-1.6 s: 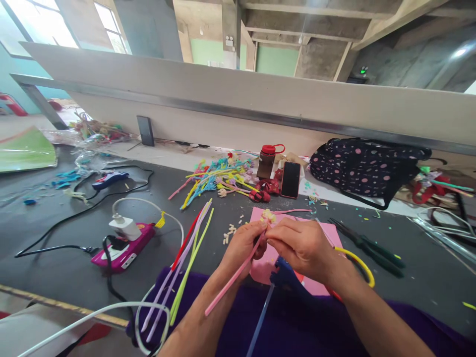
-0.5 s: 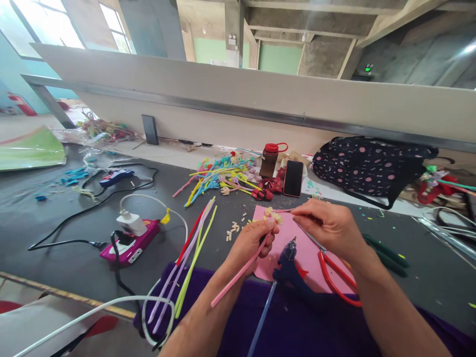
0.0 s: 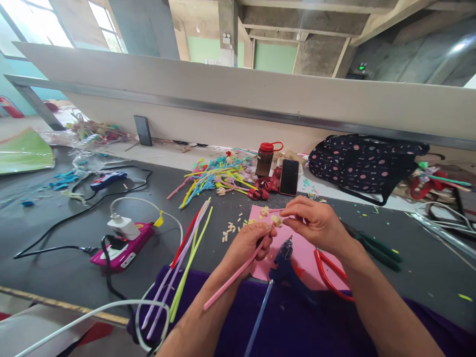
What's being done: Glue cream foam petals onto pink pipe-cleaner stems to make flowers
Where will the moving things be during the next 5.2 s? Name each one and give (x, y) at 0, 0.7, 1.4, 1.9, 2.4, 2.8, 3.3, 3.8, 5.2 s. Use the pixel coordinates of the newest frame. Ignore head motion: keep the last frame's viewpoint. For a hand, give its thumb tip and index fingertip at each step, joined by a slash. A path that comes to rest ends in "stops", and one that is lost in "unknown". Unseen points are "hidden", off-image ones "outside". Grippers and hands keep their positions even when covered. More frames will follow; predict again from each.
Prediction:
pink pipe-cleaner stem with cream flower: (240, 270) (239, 269) (240, 269) (240, 269) (238, 270) (239, 268) (237, 266) (237, 266) (259, 274)
red and yellow handled scissors: (321, 258) (321, 258) (323, 245) (323, 245) (325, 249) (335, 245) (337, 238) (334, 240) (323, 248)
left hand: (271, 226)/(275, 236) (270, 225)/(271, 236) (274, 225)/(275, 234) (271, 224)/(275, 234) (271, 225)/(274, 234) (269, 224)/(273, 234) (268, 223)/(271, 232) (267, 223)/(270, 231) (269, 221)/(272, 225)
right hand: (288, 219)/(281, 217) (280, 239)/(275, 240) (336, 268)/(330, 261) (334, 264)/(329, 257) (336, 265)/(334, 269) (342, 268)/(336, 262) (347, 253)/(338, 247) (346, 264)/(334, 248) (317, 262)/(314, 228)

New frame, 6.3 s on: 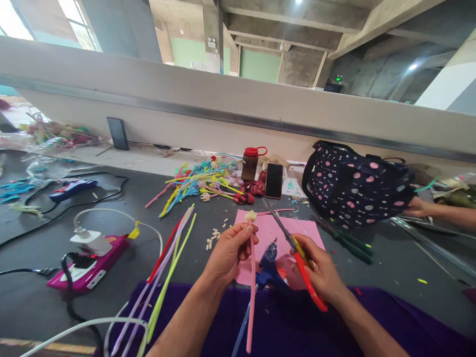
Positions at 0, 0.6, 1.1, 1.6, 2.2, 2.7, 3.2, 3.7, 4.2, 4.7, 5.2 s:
pink pipe-cleaner stem with cream flower: (253, 282) (253, 282) (252, 283) (263, 275) (257, 278) (257, 277) (264, 276) (265, 278) (267, 282) (266, 282) (261, 274)
red and yellow handled scissors: (297, 253) (293, 253) (287, 254) (292, 248) (292, 250) (285, 253) (289, 252) (287, 254) (287, 255) (287, 254) (289, 249)
left hand: (255, 227)/(258, 231) (255, 227)/(258, 233) (254, 228)/(258, 234) (256, 228)/(260, 234) (253, 227)/(258, 232) (254, 227)/(257, 232) (257, 229)/(261, 234) (258, 230)/(262, 234) (263, 233)/(267, 239) (262, 232)/(266, 238) (254, 228)/(259, 232)

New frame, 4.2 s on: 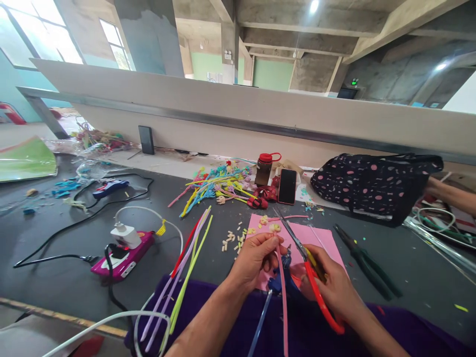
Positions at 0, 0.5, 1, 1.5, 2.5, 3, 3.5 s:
pink pipe-cleaner stem with cream flower: (283, 286) (283, 286) (278, 278) (277, 279) (274, 269) stops
red and yellow handled scissors: (306, 259) (307, 258) (307, 254) (309, 259) (346, 247) (416, 282) (416, 282)
left hand: (279, 237)/(282, 243) (278, 236)/(282, 242) (271, 231)/(275, 236) stops
right hand: (304, 274)/(302, 251) (302, 274)/(301, 251) (310, 267)/(306, 248) (315, 271)/(312, 253) (348, 269)/(348, 246) unknown

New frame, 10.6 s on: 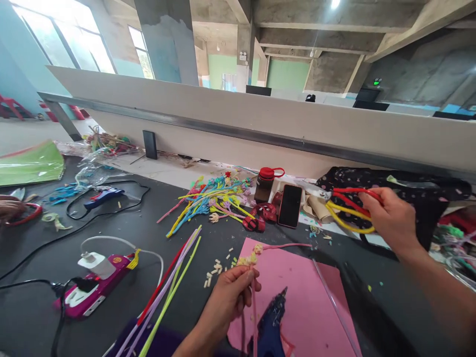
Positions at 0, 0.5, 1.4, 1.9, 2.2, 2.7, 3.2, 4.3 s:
pink pipe-cleaner stem with cream flower: (254, 304) (254, 332) (255, 324) (257, 330) (257, 329) (255, 331) (254, 332) (255, 336)
red and yellow handled scissors: (330, 196) (337, 306) (375, 290) (334, 336) (331, 332) (328, 338) stops
clear glue stick: (335, 309) (335, 309) (335, 309) (335, 309) (335, 309) (335, 309) (359, 342) (316, 274)
right hand: (365, 195)/(363, 197) (384, 347)/(378, 335) (399, 328)/(405, 328) outside outside outside/(375, 345) (356, 341)/(359, 347) (330, 299)/(329, 296)

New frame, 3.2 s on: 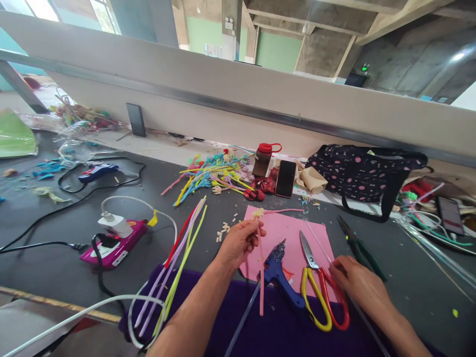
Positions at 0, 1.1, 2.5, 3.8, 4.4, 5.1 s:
pink pipe-cleaner stem with cream flower: (262, 262) (263, 265) (262, 266) (260, 261) (255, 268) (240, 268)
clear glue stick: (335, 272) (305, 229) (262, 204) (326, 200) (336, 208) (336, 208)
right hand: (334, 267)/(335, 271) (317, 240)/(316, 240) (281, 206)/(279, 205) (332, 197)/(330, 195) (308, 224)/(303, 224) (292, 222)/(286, 222)

